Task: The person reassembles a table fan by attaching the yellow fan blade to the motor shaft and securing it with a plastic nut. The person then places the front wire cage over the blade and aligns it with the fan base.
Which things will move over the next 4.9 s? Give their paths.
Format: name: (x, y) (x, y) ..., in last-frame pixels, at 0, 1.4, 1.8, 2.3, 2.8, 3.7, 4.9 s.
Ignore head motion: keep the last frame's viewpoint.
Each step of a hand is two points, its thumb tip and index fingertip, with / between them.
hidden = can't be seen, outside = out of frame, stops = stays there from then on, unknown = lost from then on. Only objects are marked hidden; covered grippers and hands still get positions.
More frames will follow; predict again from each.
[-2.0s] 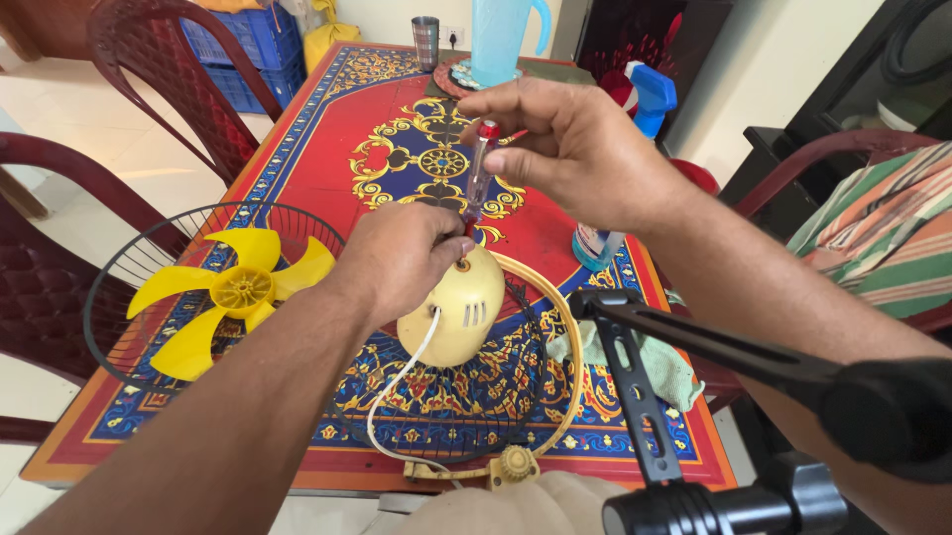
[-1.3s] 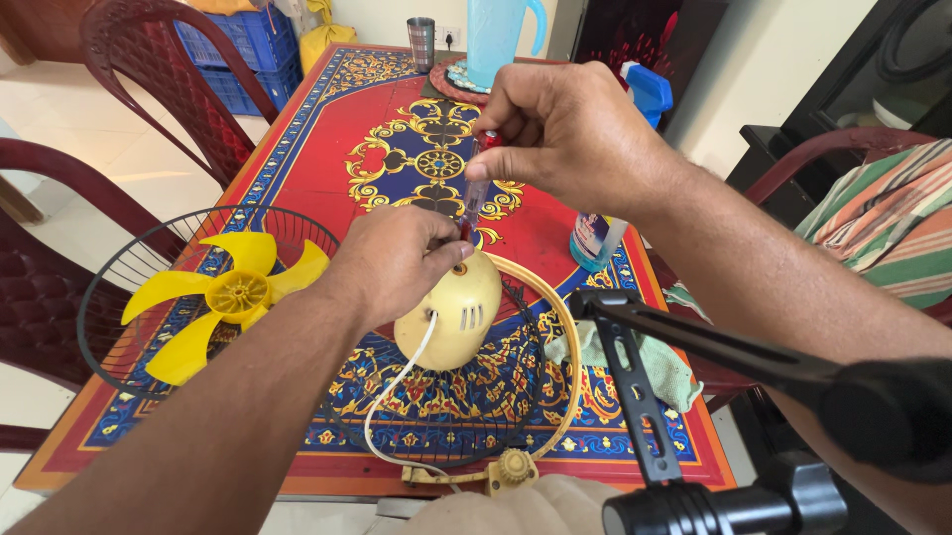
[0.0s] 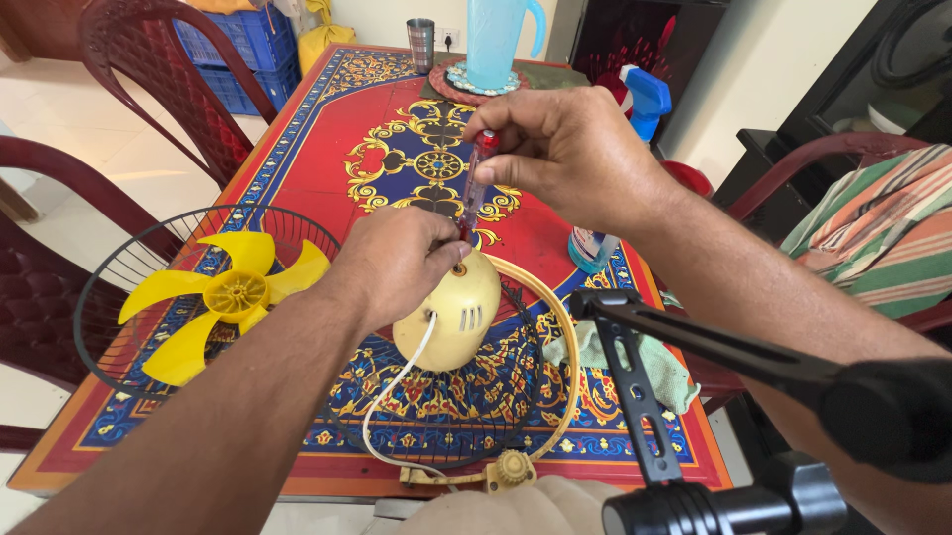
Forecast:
right hand: (484, 170)/(473, 135) (478, 193)/(466, 150) (472, 194)/(470, 159) (472, 195)/(464, 152) (472, 184)/(460, 148) (468, 166)/(475, 136) (473, 162)/(450, 128)

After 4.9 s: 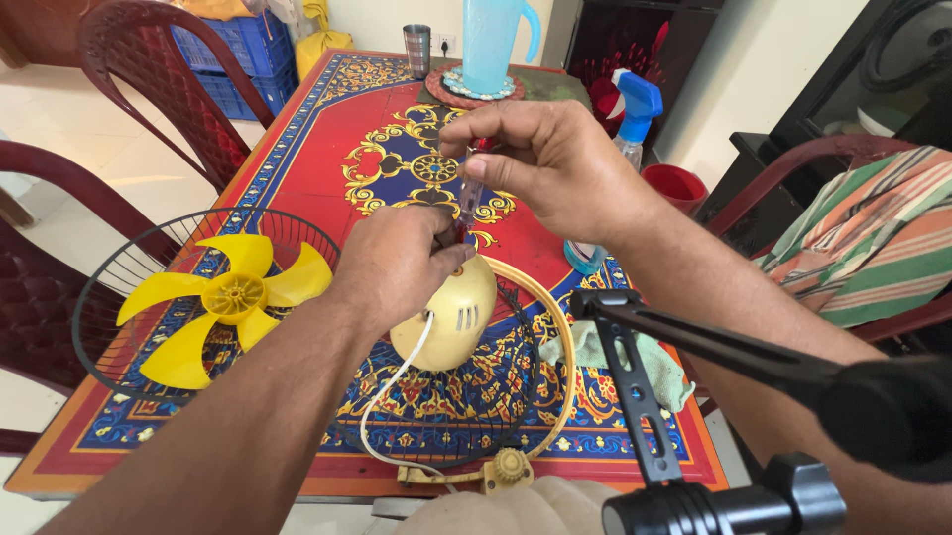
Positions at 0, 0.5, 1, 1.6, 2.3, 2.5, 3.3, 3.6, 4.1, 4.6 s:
left hand: (470, 256)/(451, 255) (468, 250)/(461, 245) (466, 246)/(465, 238) (469, 244)/(458, 245) (470, 245)/(455, 240) (468, 243)/(457, 235) (468, 244)/(453, 242) (469, 240)/(460, 234) (469, 240)/(452, 238) (467, 239)/(466, 229)
right hand: (468, 164)/(445, 131) (457, 162)/(467, 133) (460, 157)/(440, 129) (465, 151)/(480, 130) (469, 152)/(457, 128) (459, 157)/(470, 117) (472, 146)/(462, 124) (471, 154)/(479, 126) (463, 152)/(446, 132) (467, 142)/(458, 114)

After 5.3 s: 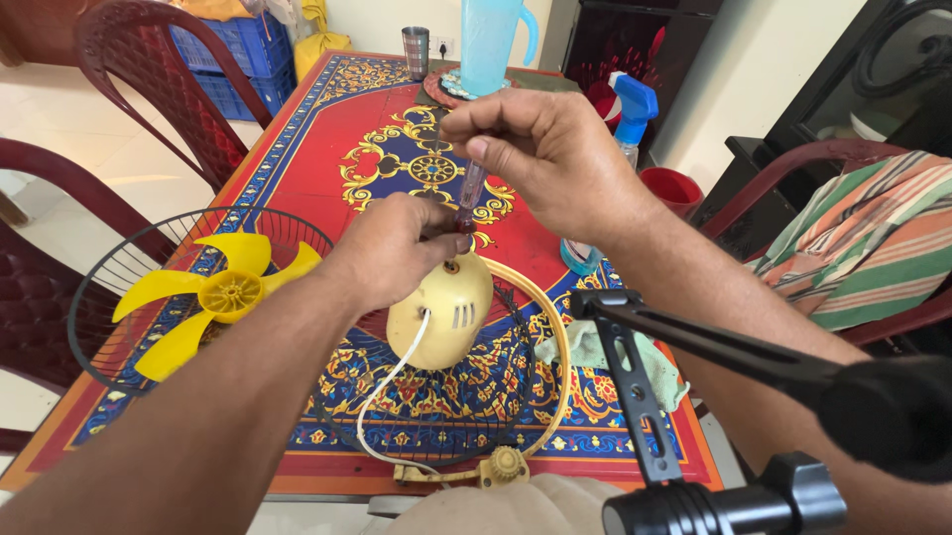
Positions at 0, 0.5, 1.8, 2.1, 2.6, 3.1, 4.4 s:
screwdriver with clear handle and red cap: (470, 193) (468, 193) (459, 191) (461, 189) (466, 191) (465, 186) (457, 177)
right hand: (471, 146)/(449, 124) (462, 151)/(477, 123) (439, 163)/(445, 111) (451, 147)/(442, 109) (455, 151)/(463, 117) (449, 148)/(457, 111) (455, 141)/(438, 103)

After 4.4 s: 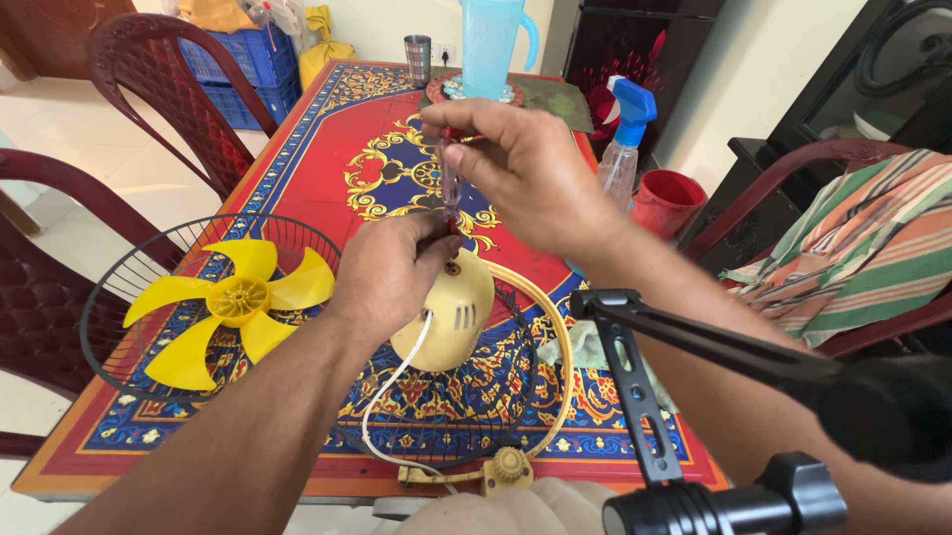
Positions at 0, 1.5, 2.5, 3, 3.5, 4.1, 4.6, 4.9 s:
screwdriver with clear handle and red cap: (451, 187) (448, 193) (454, 192) (461, 197) (460, 194) (464, 196) (462, 201) (459, 204)
right hand: (447, 152)/(430, 115) (451, 169)/(434, 140) (438, 161)/(459, 119) (440, 175)/(487, 147) (463, 169)/(449, 147) (470, 188)/(445, 149) (487, 201)/(473, 179) (465, 207)/(479, 173)

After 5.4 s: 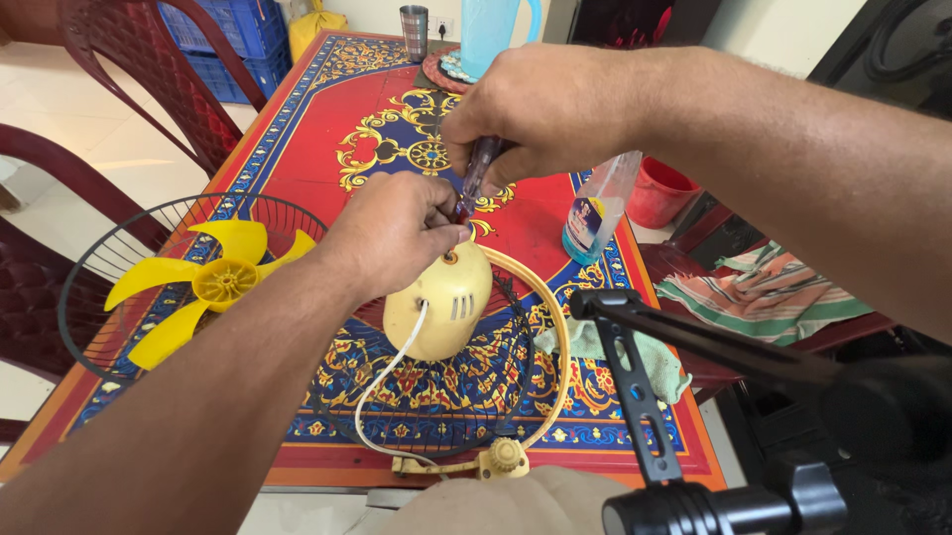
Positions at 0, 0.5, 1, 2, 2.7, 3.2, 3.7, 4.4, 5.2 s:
left hand: (462, 234)/(454, 228) (465, 232)/(460, 221) (469, 220)/(460, 211) (468, 221)/(469, 221) (465, 219)/(463, 210) (474, 226)/(455, 218) (469, 225)/(467, 214) (472, 222)/(449, 224) (465, 212)/(469, 207)
right hand: (496, 196)/(467, 167) (478, 191)/(483, 163) (476, 193)/(467, 162) (469, 187)/(476, 148) (454, 175)/(510, 150) (495, 171)/(465, 133) (483, 175)/(494, 138) (490, 176)/(459, 150) (492, 171)/(485, 135)

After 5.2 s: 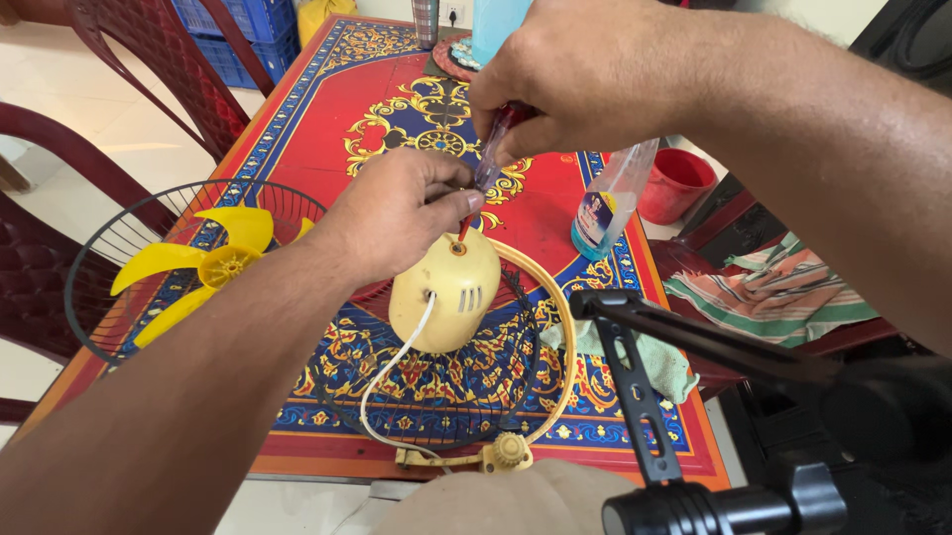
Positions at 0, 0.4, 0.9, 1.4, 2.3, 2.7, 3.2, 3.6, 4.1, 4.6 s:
screwdriver with clear handle and red cap: (486, 168) (480, 179) (482, 206) (479, 213) (472, 206) (475, 214) (485, 186) (566, 206) (582, 262) (561, 281)
left hand: (477, 203)/(480, 198) (486, 218)/(478, 208) (469, 295)/(418, 211) (469, 301)/(421, 222) (470, 301)/(437, 221) (472, 303)/(435, 220) (475, 296)/(437, 214) (470, 297)/(448, 252) (408, 291)/(371, 250) (331, 333)/(335, 352)
right hand: (507, 162)/(499, 125) (467, 162)/(524, 136) (498, 212)/(474, 199) (485, 217)/(490, 199) (486, 228)/(473, 203) (476, 226)/(494, 199) (491, 193)/(513, 163) (559, 210)/(576, 204) (582, 269)/(587, 257) (565, 282)/(568, 257)

